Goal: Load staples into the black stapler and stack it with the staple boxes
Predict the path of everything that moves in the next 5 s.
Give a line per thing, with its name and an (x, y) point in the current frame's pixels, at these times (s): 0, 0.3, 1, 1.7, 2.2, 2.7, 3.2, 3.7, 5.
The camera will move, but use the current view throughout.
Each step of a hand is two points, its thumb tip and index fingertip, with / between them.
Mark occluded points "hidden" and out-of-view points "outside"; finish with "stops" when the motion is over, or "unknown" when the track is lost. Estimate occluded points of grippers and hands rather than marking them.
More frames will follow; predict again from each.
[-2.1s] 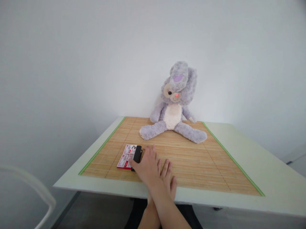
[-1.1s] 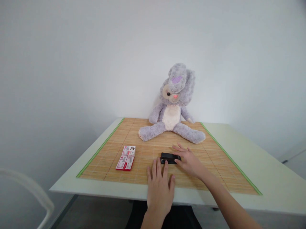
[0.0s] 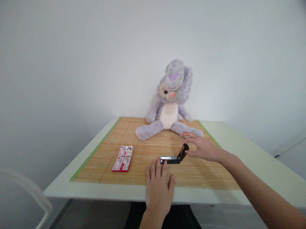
red and white staple box: (125, 163) (125, 163) (125, 163) (139, 168) (173, 175) (174, 176) (175, 176) (168, 176) (176, 177)
left hand: (173, 176)/(167, 161) (172, 176)/(168, 160) (166, 177)/(167, 164) (140, 177)/(142, 167) (168, 182)/(169, 169) (170, 182)/(170, 167) (164, 181)/(164, 173) stops
right hand: (187, 151)/(184, 147) (199, 159)/(196, 153) (198, 171)/(199, 152) (198, 170)/(204, 150) (184, 180)/(183, 177) (178, 180)/(181, 177) (183, 182)/(179, 173) (172, 175)/(169, 177) (183, 183)/(180, 171)

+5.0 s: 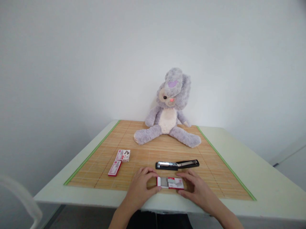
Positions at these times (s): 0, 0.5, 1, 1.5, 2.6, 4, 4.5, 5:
black stapler: (177, 165) (177, 165) (177, 165) (177, 165) (177, 169) (177, 171) (176, 172) (170, 171)
left hand: (160, 189)/(160, 179) (167, 194)/(165, 181) (161, 180)/(160, 172) (160, 173)/(160, 166) (159, 179)/(160, 171) stops
right hand: (180, 190)/(177, 177) (176, 192)/(172, 185) (175, 191)/(172, 178) (166, 185)/(165, 185) (167, 171)/(165, 171) (191, 169)/(190, 156) (190, 166)/(189, 160) (177, 165)/(176, 161)

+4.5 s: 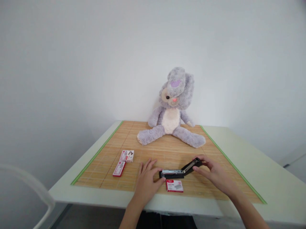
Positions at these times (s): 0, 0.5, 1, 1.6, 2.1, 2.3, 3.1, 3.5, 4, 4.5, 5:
black stapler: (181, 172) (174, 172) (169, 172) (176, 168) (179, 167) (181, 167) (179, 173) (176, 173) stops
red and white staple box: (175, 186) (175, 186) (175, 186) (175, 186) (168, 179) (161, 173) (162, 176) (166, 178) (168, 180) stops
left hand: (164, 179)/(164, 171) (164, 179)/(164, 171) (164, 180)/(164, 170) (164, 177)/(163, 168) (167, 185)/(165, 179) (163, 178)/(159, 173) (163, 188)/(164, 169) (168, 190)/(168, 171) (168, 193)/(170, 174) (170, 198)/(166, 165) (124, 164)/(117, 157)
right hand: (195, 167)/(194, 161) (181, 166)/(181, 162) (169, 175)/(164, 169) (183, 171)/(183, 168) (185, 171)/(187, 170) (186, 171)/(189, 171) (182, 188)/(183, 179) (180, 189)/(181, 182) (181, 191)/(180, 184) (182, 192)/(183, 183) (182, 192)/(182, 181)

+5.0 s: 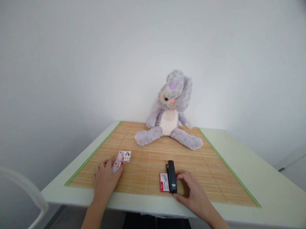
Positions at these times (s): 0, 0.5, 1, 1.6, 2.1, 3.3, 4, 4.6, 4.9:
red and white staple box: (120, 156) (119, 153) (156, 176) (162, 180) (165, 182) (166, 181) hidden hidden hidden
red and white staple box: (117, 167) (117, 167) (117, 167) (117, 167) (117, 167) (132, 169) (166, 180) stops
small white box with black picture: (127, 156) (127, 156) (127, 156) (127, 156) (127, 156) (127, 156) (127, 156) (127, 154) (143, 158)
left hand: (120, 164)/(113, 158) (120, 156)/(113, 157) (157, 184)/(152, 181) (163, 194)/(159, 171) (167, 196)/(166, 176) (133, 177)/(131, 159) (168, 193)/(170, 171) (124, 151)/(124, 152) (141, 157)/(140, 156)
right hand: (178, 194)/(178, 183) (178, 194)/(177, 182) (177, 193)/(176, 182) (177, 193)/(177, 183) (177, 194)/(177, 185) (177, 194)/(177, 180) (176, 193)/(176, 182) (174, 196)/(176, 169) (172, 196)/(174, 169)

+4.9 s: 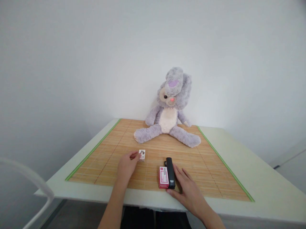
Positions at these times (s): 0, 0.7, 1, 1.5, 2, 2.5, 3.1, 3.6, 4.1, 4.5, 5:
black stapler: (170, 172) (170, 172) (171, 172) (175, 171) (209, 171) (211, 171) stops
red and white staple box: (164, 176) (164, 176) (165, 176) (169, 173) (187, 174) (206, 174) stops
small white box with black picture: (142, 155) (162, 163) (163, 162) (166, 161) (183, 161) (199, 161) stops
left hand: (140, 154)/(139, 153) (157, 162)/(160, 165) (163, 172)/(161, 165) (173, 176)/(167, 163) unknown
right hand: (170, 192)/(172, 166) (170, 191)/(170, 167) (170, 190)/(170, 169) (174, 187)/(174, 167) (209, 186)/(206, 170) (212, 185)/(210, 170) (217, 183)/(221, 164) (168, 169)/(173, 156) stops

